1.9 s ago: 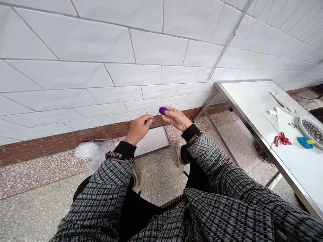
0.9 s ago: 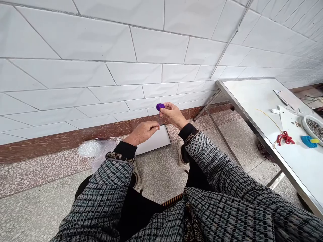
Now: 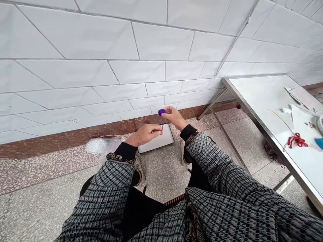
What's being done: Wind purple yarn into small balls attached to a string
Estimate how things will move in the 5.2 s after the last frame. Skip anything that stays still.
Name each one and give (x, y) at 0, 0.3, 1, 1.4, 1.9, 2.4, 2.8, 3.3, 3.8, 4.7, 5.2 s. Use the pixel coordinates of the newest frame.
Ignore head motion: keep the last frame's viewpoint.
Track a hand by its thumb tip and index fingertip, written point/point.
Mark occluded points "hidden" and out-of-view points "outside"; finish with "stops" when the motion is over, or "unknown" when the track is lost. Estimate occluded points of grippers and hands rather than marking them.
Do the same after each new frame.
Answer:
larger purple yarn ball: (161, 112) (156, 132) (159, 125) (159, 115) (158, 129) (163, 109) (159, 126) (162, 110) (157, 123) (155, 124) (160, 121)
left hand: (162, 132)/(160, 136) (152, 121)/(151, 126) (156, 125)/(156, 129) (155, 124)/(154, 128) (156, 125)/(156, 129) (159, 129)/(159, 133) (156, 125)/(157, 129) (161, 131)/(159, 135) (150, 121)/(149, 126) (150, 121)/(150, 125) (158, 127)/(158, 131)
right hand: (161, 114)/(164, 111) (159, 134)/(154, 129) (159, 129)/(157, 124) (159, 117)/(160, 113) (159, 132)/(157, 128) (162, 110)/(165, 109) (159, 128)/(158, 123) (160, 112)/(164, 109) (157, 127)/(156, 121) (156, 128)/(155, 122) (159, 125)/(160, 121)

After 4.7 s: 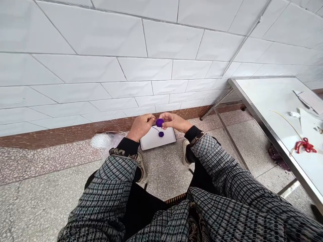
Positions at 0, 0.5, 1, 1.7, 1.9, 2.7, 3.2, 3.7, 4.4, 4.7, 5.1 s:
larger purple yarn ball: (160, 122) (164, 120) (167, 111) (163, 116) (167, 113) (168, 114) (169, 109) (162, 129) (164, 123) (166, 115) (169, 111)
left hand: (155, 119)/(155, 123) (163, 125)/(162, 129) (163, 127)/(163, 131) (159, 122)/(159, 126) (165, 130)/(165, 134) (165, 130)/(165, 133) (161, 125)/(162, 129) (158, 122)/(158, 125) (161, 125)/(161, 128) (160, 123)/(158, 127) (165, 132)/(164, 136)
right hand: (161, 126)/(160, 120) (163, 123)/(164, 119) (166, 112)/(168, 110) (163, 119)/(164, 114) (165, 115)/(169, 112) (166, 116)/(169, 113) (168, 109)/(169, 108) (165, 132)/(162, 127) (165, 125)/(165, 121) (166, 118)/(166, 112) (167, 113)/(170, 109)

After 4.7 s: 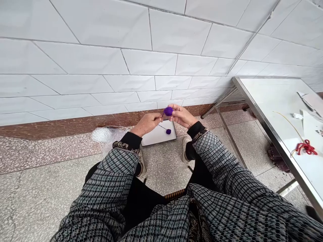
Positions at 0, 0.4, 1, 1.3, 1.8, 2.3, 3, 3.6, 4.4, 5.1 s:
larger purple yarn ball: (169, 111) (172, 107) (165, 113) (170, 109) (168, 109) (164, 121) (164, 124) (165, 117) (160, 109) (169, 101)
left hand: (162, 119)/(160, 123) (167, 128)/(166, 132) (160, 116)/(160, 120) (167, 126)/(166, 130) (161, 118)/(161, 123) (158, 116)/(159, 119) (159, 116)/(160, 120) (162, 113)/(162, 117) (158, 115)/(156, 120) (166, 120)/(167, 123)
right hand: (168, 113)/(169, 108) (169, 108)/(172, 105) (164, 116)/(165, 111) (167, 111)/(172, 108) (167, 111)/(169, 107) (164, 124)/(163, 119) (166, 128)/(163, 121) (167, 121)/(165, 116) (159, 111)/(159, 107) (167, 103)/(171, 100)

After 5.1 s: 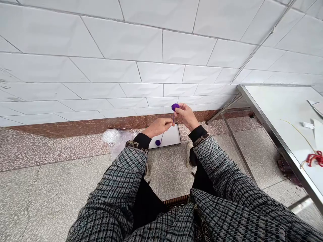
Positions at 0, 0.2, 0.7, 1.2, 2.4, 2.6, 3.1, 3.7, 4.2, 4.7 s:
larger purple yarn ball: (175, 107) (172, 119) (175, 109) (172, 116) (177, 110) (174, 116) (171, 117) (170, 123) (173, 113) (170, 126)
left hand: (172, 124)/(173, 128) (169, 120)/(169, 124) (172, 127)/(172, 131) (166, 119)/(165, 123) (172, 127)/(172, 131) (170, 122)/(169, 125) (166, 119)/(165, 123) (167, 121)/(167, 124) (166, 119)/(167, 122) (167, 122)/(167, 125)
right hand: (174, 109)/(177, 106) (171, 123)/(171, 118) (174, 111)/(178, 108) (172, 118)/(172, 113) (174, 110)/(180, 109) (172, 117)/(176, 114) (172, 118)/(171, 114) (168, 123)/(169, 121) (172, 114)/(173, 111) (171, 129)/(169, 124)

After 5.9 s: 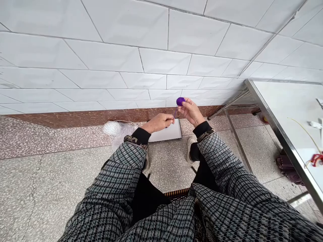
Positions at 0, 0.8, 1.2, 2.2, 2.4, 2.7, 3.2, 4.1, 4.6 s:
larger purple yarn ball: (180, 101) (182, 101) (174, 116) (171, 121) (171, 120) (175, 108) (173, 117) (175, 112) (172, 112)
left hand: (172, 122)/(172, 125) (172, 121)/(172, 124) (171, 119)/(171, 122) (169, 115)/(169, 118) (165, 111)/(165, 115) (171, 120)/(170, 123) (168, 115)/(169, 118) (172, 119)/(172, 123) (166, 113)/(167, 117)
right hand: (180, 102)/(183, 100) (180, 102)/(183, 99) (174, 120)/(172, 115) (173, 124)/(170, 119) (173, 123)/(170, 117) (175, 109)/(176, 105) (172, 119)/(171, 116) (174, 114)/(173, 108) (172, 114)/(172, 110)

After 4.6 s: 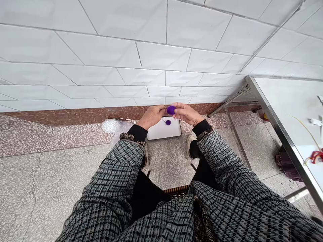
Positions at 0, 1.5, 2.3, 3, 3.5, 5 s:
larger purple yarn ball: (172, 110) (172, 117) (174, 115) (175, 102) (166, 113) (171, 121)
left hand: (165, 110)/(167, 114) (168, 114)/(169, 116) (170, 116)/(171, 119) (171, 118)/(172, 122) (160, 111)/(160, 115) (167, 114)/(168, 117)
right hand: (171, 111)/(172, 107) (173, 121)/(170, 115) (174, 119)/(172, 113) (173, 104)/(177, 100) (167, 116)/(166, 110) (173, 125)/(169, 119)

